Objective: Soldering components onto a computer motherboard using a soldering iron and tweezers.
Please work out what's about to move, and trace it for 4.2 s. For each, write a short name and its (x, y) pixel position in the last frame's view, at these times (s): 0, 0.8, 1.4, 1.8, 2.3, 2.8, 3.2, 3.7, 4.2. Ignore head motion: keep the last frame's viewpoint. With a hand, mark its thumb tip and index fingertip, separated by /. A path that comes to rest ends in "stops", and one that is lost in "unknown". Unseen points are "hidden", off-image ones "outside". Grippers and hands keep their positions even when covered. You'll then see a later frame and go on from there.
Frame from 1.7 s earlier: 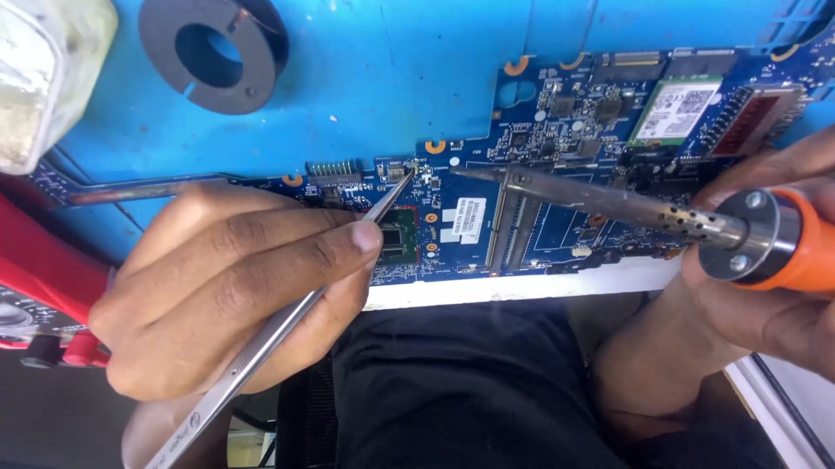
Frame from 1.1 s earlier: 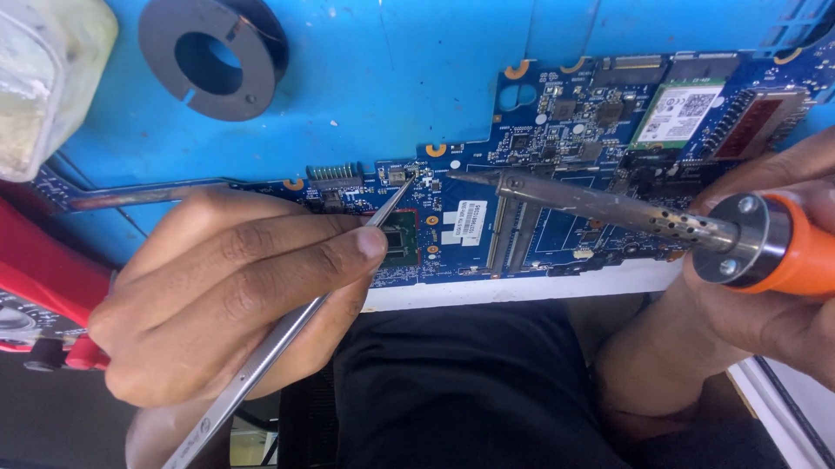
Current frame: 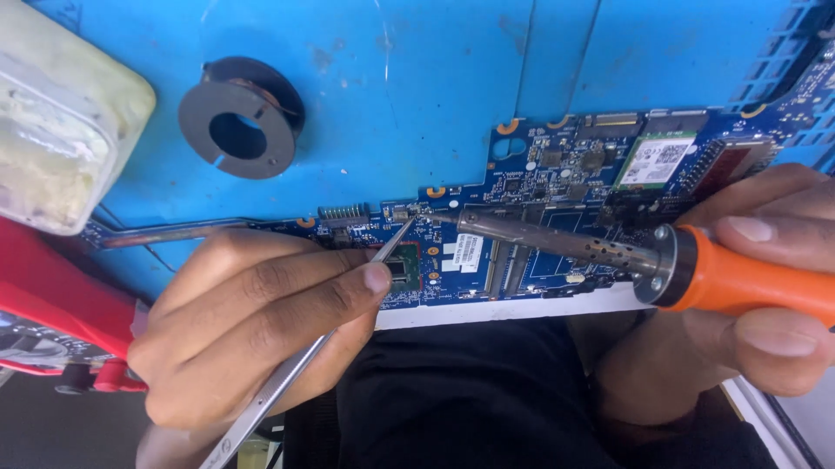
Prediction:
metal tweezers: (308, 353) (319, 339) (318, 342) (317, 340) (321, 339) (320, 339) (317, 336) stops
orange-handled soldering iron: (669, 266) (649, 270) (646, 270) (656, 272) (656, 268) stops
right hand: (805, 328)/(732, 223) (792, 311)/(720, 256) (762, 328)/(716, 255) (814, 313)/(749, 252) (794, 302)/(729, 248) (799, 309)/(733, 252) (792, 295)/(731, 248) (801, 303)/(734, 242) (794, 299)/(729, 244)

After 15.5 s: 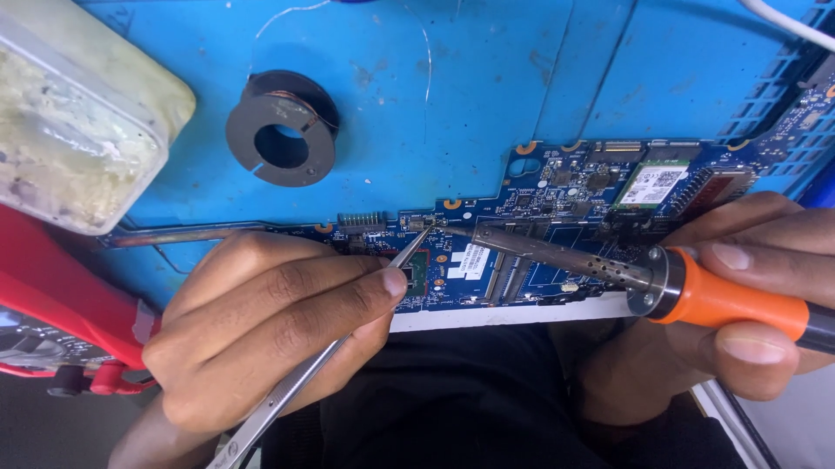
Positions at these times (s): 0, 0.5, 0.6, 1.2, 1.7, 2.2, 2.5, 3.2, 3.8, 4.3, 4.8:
metal tweezers: (326, 352) (319, 357) (319, 357) (313, 359) (309, 358) (308, 359) (307, 358) (306, 358) (305, 359) (314, 364) (320, 363)
orange-handled soldering iron: (659, 283) (654, 291) (654, 293) (645, 302) (642, 302) (644, 302) (644, 301) (647, 296) (648, 295) (729, 285) (726, 282)
left hand: (400, 281)/(399, 286) (397, 279)/(395, 288) (397, 279)/(395, 288) (393, 280)/(390, 290) (387, 286)/(388, 294) (387, 292)/(383, 298) (385, 279)/(382, 298) (389, 276)/(382, 299) (386, 276)/(384, 297) (392, 278)/(394, 292) (397, 279)/(398, 294)
right hand: (757, 324)/(723, 274) (728, 340)/(710, 285) (721, 344)/(696, 291) (708, 364)/(707, 304) (700, 354)/(693, 311) (694, 346)/(689, 321) (688, 341)/(682, 322) (702, 343)/(691, 310) (702, 350)/(689, 304) outside/(781, 279) outside/(782, 281)

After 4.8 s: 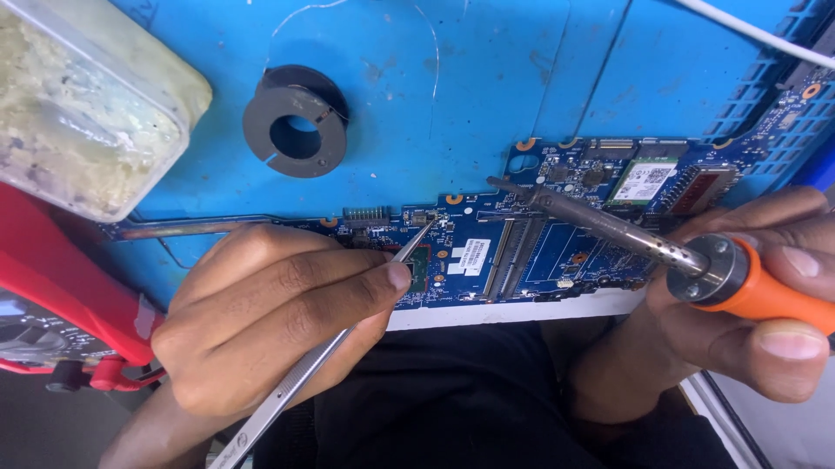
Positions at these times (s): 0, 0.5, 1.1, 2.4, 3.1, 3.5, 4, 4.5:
metal tweezers: (326, 348) (304, 362) (317, 355) (385, 344) (410, 197) (413, 284) (402, 432) (426, 386)
orange-handled soldering iron: (710, 271) (705, 268) (702, 271) (759, 262) (801, 172) (723, 281) (684, 343) (645, 338)
left hand: (401, 268)/(402, 282) (402, 274)/(403, 288) (405, 261)/(406, 275) (466, 320)/(472, 285) (478, 245)/(452, 150) (461, 289)/(466, 235) (480, 380)/(503, 304) (507, 331)/(523, 287)
right hand: (829, 353)/(761, 270) (819, 326)/(761, 275) (822, 347)/(764, 249) outside outside (770, 327)/(769, 270) (687, 394)/(722, 358) (635, 359)/(685, 337)

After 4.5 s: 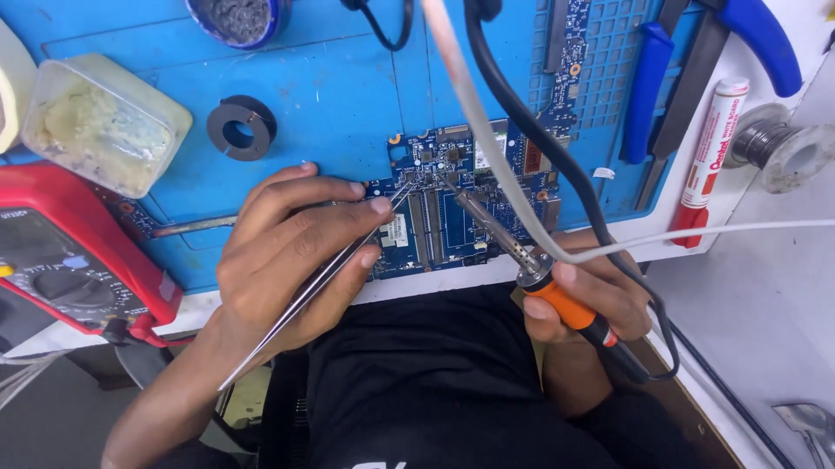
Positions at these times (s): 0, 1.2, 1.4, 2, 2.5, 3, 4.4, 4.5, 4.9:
metal tweezers: (317, 283) (319, 259) stops
orange-handled soldering iron: (536, 274) (503, 271) (502, 273) (500, 271) (503, 270) (497, 271) stops
left hand: (370, 244)/(383, 217) (379, 218)/(378, 194) (378, 216)/(377, 192) (375, 219)/(373, 197) (374, 220)/(375, 197) (374, 219)/(375, 194) stops
right hand: (534, 293)/(562, 266) (503, 283)/(520, 266) (505, 286)/(522, 271) (495, 292)/(520, 271) (492, 293)/(527, 281) (491, 287)/(511, 276) (496, 289)/(493, 271) (491, 290)/(498, 278) (486, 288)/(505, 300)

